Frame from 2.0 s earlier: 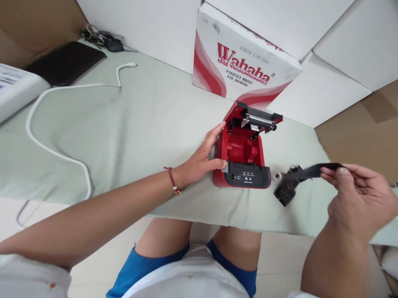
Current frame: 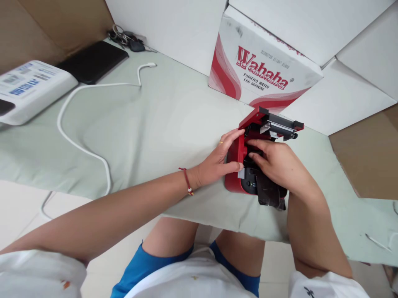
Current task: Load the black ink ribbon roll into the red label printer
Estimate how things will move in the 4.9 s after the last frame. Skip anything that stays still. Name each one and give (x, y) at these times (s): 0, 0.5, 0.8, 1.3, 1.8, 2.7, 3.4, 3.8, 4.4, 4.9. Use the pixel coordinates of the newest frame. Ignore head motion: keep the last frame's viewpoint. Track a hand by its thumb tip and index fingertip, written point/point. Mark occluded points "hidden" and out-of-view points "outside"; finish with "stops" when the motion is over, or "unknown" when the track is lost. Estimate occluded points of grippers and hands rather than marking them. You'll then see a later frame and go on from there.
black ink ribbon roll with crinkled tail: (285, 171) (285, 171) (285, 171) (285, 171) (285, 171) (285, 171) (285, 171) (284, 171) (287, 165) (273, 161)
black ink ribbon roll: (255, 157) (268, 183) (268, 183) (268, 183) (267, 186) (258, 160) (325, 194) (299, 217) stops
left hand: (244, 169)/(248, 131) (245, 171)/(241, 123) (243, 172)/(258, 146) (245, 171)/(256, 164) (247, 177)/(249, 128) (248, 176)/(250, 131) (247, 176)/(250, 134) stops
right hand: (253, 154)/(243, 146) (311, 133)/(294, 121) (285, 176)/(270, 165) (280, 179)/(269, 167) (269, 208)/(263, 198) (260, 158)/(254, 155) (325, 193)/(322, 188) (287, 176)/(286, 168) (288, 169)/(286, 161) (276, 167)/(272, 157)

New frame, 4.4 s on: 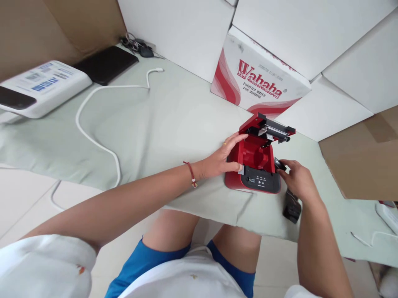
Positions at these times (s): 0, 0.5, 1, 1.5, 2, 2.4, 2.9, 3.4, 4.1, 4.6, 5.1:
black ink ribbon roll with crinkled tail: (280, 166) (268, 160) (253, 154) (253, 158) (255, 161) (271, 165) (273, 164) (267, 166) (269, 165) (275, 172) (265, 168)
left hand: (245, 171)/(250, 135) (245, 171)/(250, 135) (245, 171)/(248, 136) (244, 170)/(249, 136) (243, 168)/(249, 132) (241, 140)/(240, 121) (239, 128)/(240, 120) (251, 122)/(253, 115) (246, 159)/(252, 149) (247, 148)/(253, 141) (283, 112)/(287, 107)
right hand: (282, 169)/(280, 163) (271, 164)/(267, 157) (261, 155)/(255, 149) (257, 159)/(249, 155) (251, 193)/(250, 177) (254, 164)/(259, 144) (260, 159)/(255, 147) (262, 174)/(252, 170) (267, 169)/(260, 156) (272, 165)/(266, 158) (264, 198)/(260, 187)

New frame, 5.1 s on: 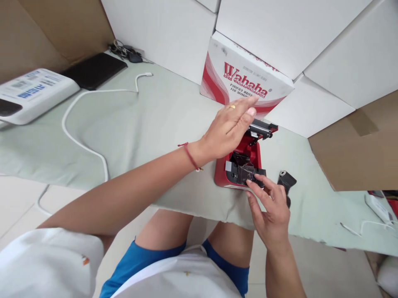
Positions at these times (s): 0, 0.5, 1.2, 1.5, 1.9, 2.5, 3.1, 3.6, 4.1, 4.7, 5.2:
black ink ribbon roll with crinkled tail: (243, 162) (247, 172) (245, 175) (245, 174) (244, 175) (242, 159) (244, 151) (277, 177) (249, 197) stops
black ink ribbon roll: (287, 180) (287, 180) (287, 180) (287, 180) (287, 180) (287, 180) (287, 180) (287, 180) (286, 178) (287, 185) (250, 156)
left hand: (255, 109)/(264, 105) (239, 144)/(245, 152) (234, 170)/(241, 156) (232, 170)/(236, 129) (228, 165)/(227, 123) (227, 167)/(230, 130) (227, 166)/(233, 133) stops
right hand: (251, 193)/(245, 182) (254, 193)/(247, 183) (253, 191)/(249, 183) (252, 190)/(248, 182) (252, 189)/(248, 182) (251, 155)/(242, 152) (250, 154)/(246, 147) (279, 181)/(281, 177) (282, 176)/(287, 169) (291, 187)/(288, 181) (252, 154)/(245, 148)

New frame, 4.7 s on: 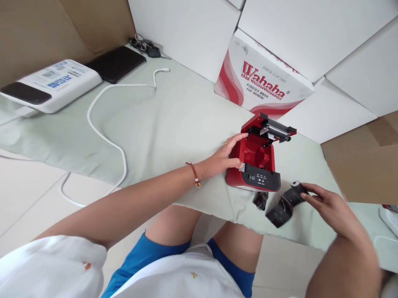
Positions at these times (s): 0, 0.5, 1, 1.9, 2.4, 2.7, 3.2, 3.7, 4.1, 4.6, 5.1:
black ink ribbon roll: (298, 190) (265, 159) (256, 158) (253, 159) (253, 159) (253, 159) (261, 174) (253, 160) (254, 159) (256, 160) (257, 160)
left hand: (241, 166)/(249, 135) (243, 166)/(249, 135) (242, 167)/(250, 135) (244, 170)/(242, 126) (241, 150)/(254, 158) (247, 167)/(254, 159) (248, 169)/(248, 127) (245, 167)/(245, 128) (242, 166)/(247, 133) (245, 167)/(250, 136) (243, 166)/(250, 135)
right hand: (302, 193)/(299, 187) (266, 156)/(258, 150) (255, 158)/(250, 152) (310, 150)/(297, 134) (286, 181)/(270, 169) (272, 184)/(270, 168) (255, 194)/(249, 183) (268, 195)/(263, 186) (263, 156)/(254, 151) (276, 153)/(269, 154) (259, 158)/(253, 150)

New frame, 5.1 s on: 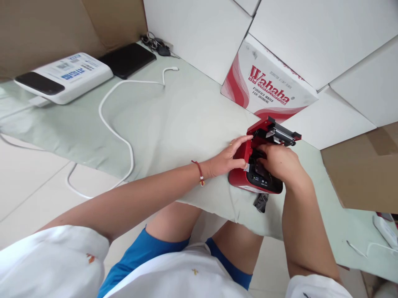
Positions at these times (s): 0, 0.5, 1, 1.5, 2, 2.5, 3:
black ink ribbon roll with crinkled tail: (261, 202) (261, 202) (261, 202) (268, 191) (275, 180) (282, 168) hidden
black ink ribbon roll: (260, 161) (271, 155) (282, 186) (286, 196) (265, 208) stops
right hand: (261, 160)/(256, 152) (275, 164)/(276, 156) (271, 182)/(274, 176) (274, 191)/(274, 185) (272, 179)/(274, 166) (281, 178)/(277, 163) unknown

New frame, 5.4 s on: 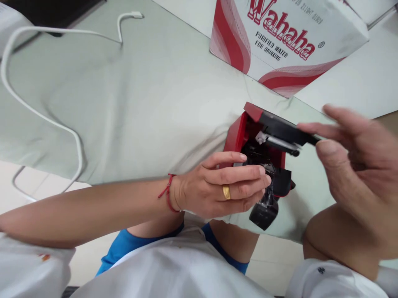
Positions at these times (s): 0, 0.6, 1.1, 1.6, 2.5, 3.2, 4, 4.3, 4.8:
black ink ribbon roll with crinkled tail: (258, 159) (265, 176) (259, 177) (265, 172) hidden (262, 151) (368, 147) (292, 161) (290, 158)
black ink ribbon roll: (265, 210) (265, 210) (265, 210) (265, 210) (265, 210) (265, 210) (265, 210) (265, 210) (282, 196)
left hand: (252, 195)/(259, 199) (243, 178)/(270, 155) (242, 175)/(257, 120) (236, 168)/(243, 101) (239, 164)/(253, 114) (242, 162)/(254, 113) (237, 165)/(249, 114) (236, 166)/(250, 114) (239, 164)/(250, 114)

